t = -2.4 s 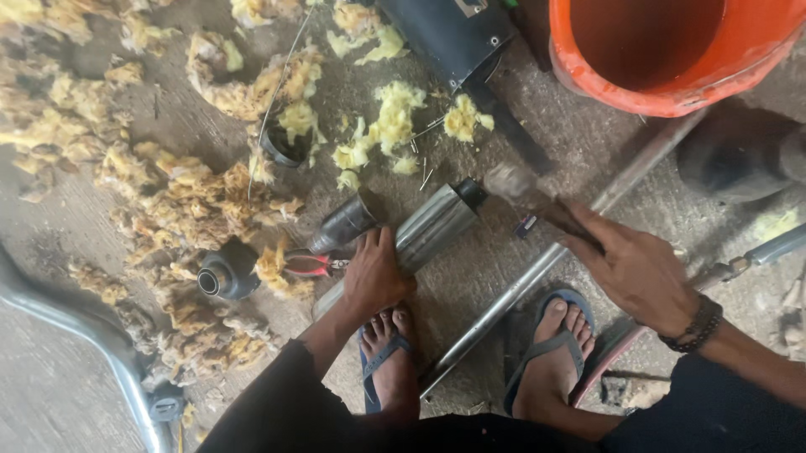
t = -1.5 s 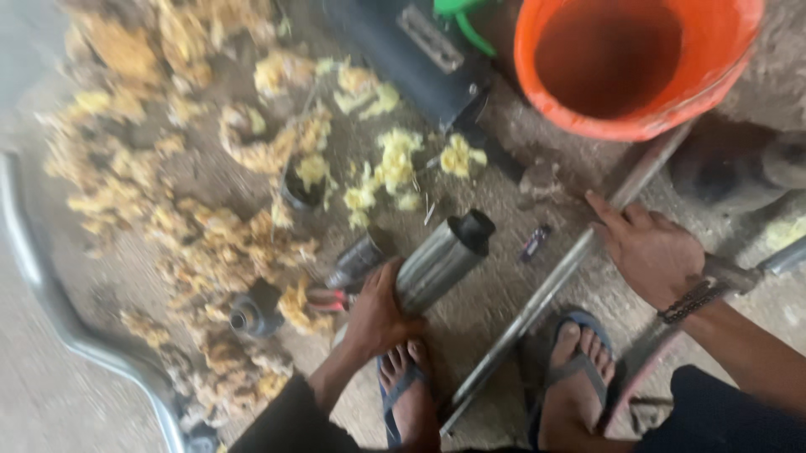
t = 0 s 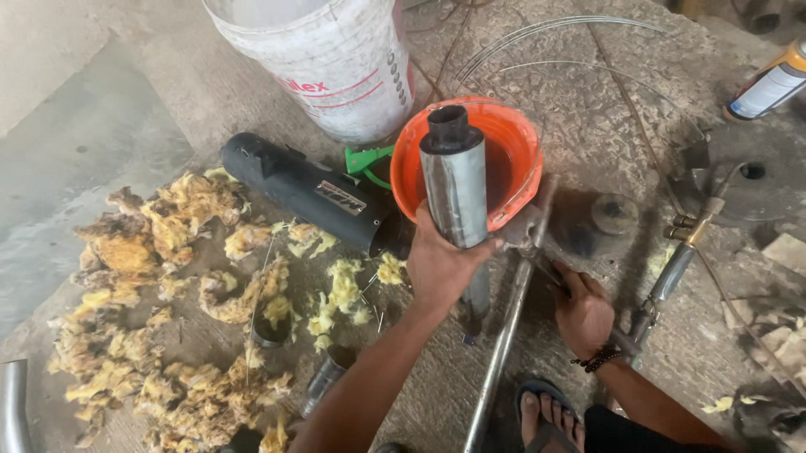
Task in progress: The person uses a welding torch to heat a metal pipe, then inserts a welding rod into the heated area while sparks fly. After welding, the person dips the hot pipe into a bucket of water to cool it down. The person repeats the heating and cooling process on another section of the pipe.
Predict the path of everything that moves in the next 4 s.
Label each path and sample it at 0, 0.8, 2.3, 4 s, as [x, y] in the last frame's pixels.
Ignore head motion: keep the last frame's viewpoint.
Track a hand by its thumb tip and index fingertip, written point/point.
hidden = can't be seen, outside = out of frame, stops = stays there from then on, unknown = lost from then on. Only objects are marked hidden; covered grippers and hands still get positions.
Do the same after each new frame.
silver cylindrical muffler pipe: [458, 208] [439, 232] [524, 211] [498, 221]
hammer with dark handle: [563, 283] [565, 288] [580, 305] [580, 305]
small purple lighter: [470, 336] [470, 336] [618, 255] [424, 238]
brass gas welding torch: [693, 237] [693, 237] [693, 237] [774, 226]
left hand: [500, 252]/[434, 209] [474, 280]/[421, 238] [569, 240]/[490, 216] [412, 248]/[402, 236]
right hand: [557, 288]/[560, 265] [527, 299]/[526, 274] [607, 272]/[609, 255] [744, 260]/[745, 242]

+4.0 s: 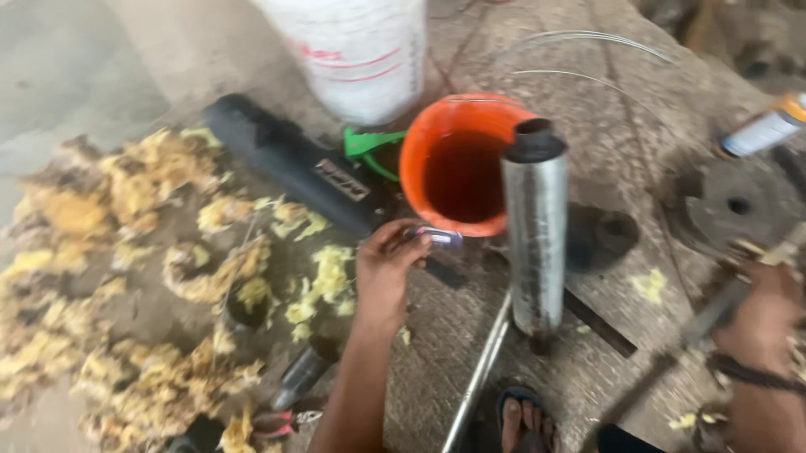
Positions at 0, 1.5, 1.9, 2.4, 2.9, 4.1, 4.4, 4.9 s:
small purple lighter: [438, 237] [389, 266] [384, 266] [394, 271] hidden [214, 204] [382, 233] [419, 245]
brass gas welding torch: [758, 264] [479, 313] [475, 313] [479, 308] [515, 300] [777, 288] [721, 274] [668, 243]
thin bent welding rod: [237, 271] [237, 271] [237, 271] [237, 271] [232, 292] [279, 175] [424, 208] [450, 235]
left hand: [431, 246]/[420, 232] [380, 244]/[409, 258] [374, 251]/[407, 256] [387, 259]/[409, 260] [240, 261]/[250, 250] [256, 193]/[266, 188] [411, 236]/[421, 214] [446, 251]/[447, 244]
right hand: [728, 293]/[732, 276] [467, 352]/[455, 338] [463, 351]/[450, 340] [467, 342]/[454, 327] [501, 346]/[493, 308] [681, 375]/[696, 334] [714, 329]/[683, 330] [659, 286]/[661, 307]

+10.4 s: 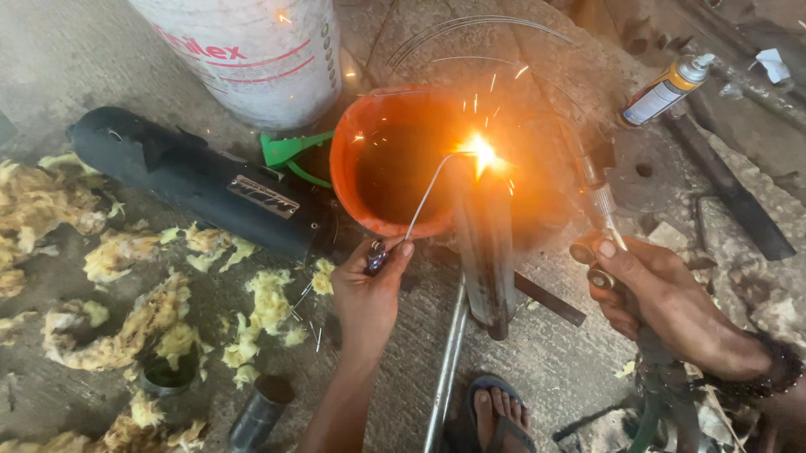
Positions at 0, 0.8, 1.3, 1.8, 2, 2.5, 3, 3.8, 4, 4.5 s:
silver cylindrical muffler pipe: [484, 235] [484, 235] [484, 235] [486, 229] [486, 228] [499, 226] stops
small purple lighter: [375, 257] [360, 314] [410, 288] [458, 262] [460, 258] [472, 260] stops
brass gas welding torch: [602, 219] [669, 230] [686, 227] [686, 232] [666, 224] [641, 216] [619, 214] [610, 213] stops
thin bent welding rod: [405, 238] [375, 328] [311, 363] stops
left hand: [409, 253]/[410, 244] [378, 339]/[373, 336] [346, 336]/[342, 338] [491, 287]/[465, 246] [489, 289]/[469, 239] [518, 281]/[471, 249] [518, 283]/[479, 247] [516, 280]/[479, 241] stops
right hand: [601, 250]/[574, 263] [671, 246]/[655, 294] [694, 248]/[671, 291] [696, 261]/[648, 299] [680, 258]/[627, 280] [651, 246]/[612, 280] [619, 239]/[608, 271] [610, 240]/[584, 254] [611, 239]/[582, 250] [611, 237]/[585, 257]

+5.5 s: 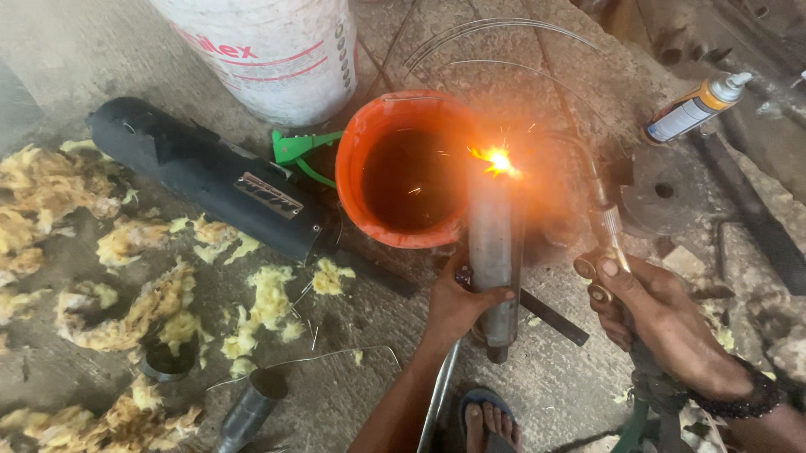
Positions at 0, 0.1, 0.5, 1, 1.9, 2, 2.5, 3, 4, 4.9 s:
small purple lighter: [462, 276] [463, 276] [463, 276] [463, 276] [497, 352] [501, 360] [518, 400] stops
brass gas welding torch: [608, 240] [609, 240] [608, 240] [607, 240] [659, 242] [671, 237] [728, 251] [690, 230] [635, 239] [629, 238]
left hand: [512, 299]/[480, 256] [512, 300]/[478, 256] [511, 299]/[476, 254] [511, 301]/[473, 253] [480, 334]/[459, 309] [490, 382]/[491, 365] [532, 309]/[479, 287] [510, 292]/[471, 249] [515, 289]/[484, 244] [513, 284]/[492, 238]
right hand: [606, 269]/[579, 287] [605, 269]/[579, 285] [605, 268]/[579, 286] [604, 268]/[578, 285] [658, 270]/[619, 293] [668, 267]/[625, 291] [736, 276]/[679, 297] [696, 256]/[643, 291] [637, 268]/[602, 308] [632, 269]/[601, 298]

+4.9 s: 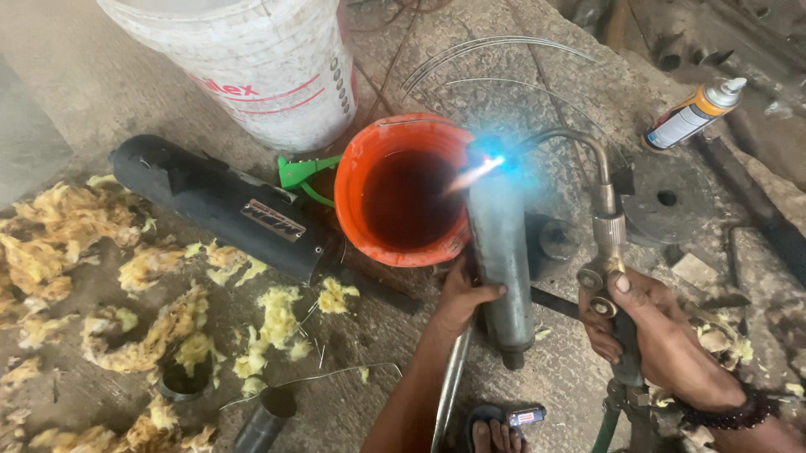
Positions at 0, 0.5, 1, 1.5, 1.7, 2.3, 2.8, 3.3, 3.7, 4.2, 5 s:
brass gas welding torch: [609, 252] [625, 249] [644, 252] [627, 261] [619, 254] [607, 247] stops
thin bent welding rod: [315, 376] [315, 376] [300, 381] [341, 363] [386, 299] [466, 257] [464, 245] [458, 246] stops
left hand: [507, 298]/[488, 252] [452, 302]/[444, 277] [324, 383]/[332, 380] [343, 357]/[346, 357] [369, 297]/[372, 286] [418, 252]/[419, 244] stops
right hand: [613, 282]/[586, 312] [630, 274]/[605, 287] [623, 288]/[617, 306] [633, 287]/[600, 325] [618, 285]/[621, 320] [602, 272]/[583, 283] [602, 273]/[601, 296] [601, 273]/[597, 298] [600, 271]/[587, 293] [599, 273]/[594, 294] [601, 274]/[574, 276]

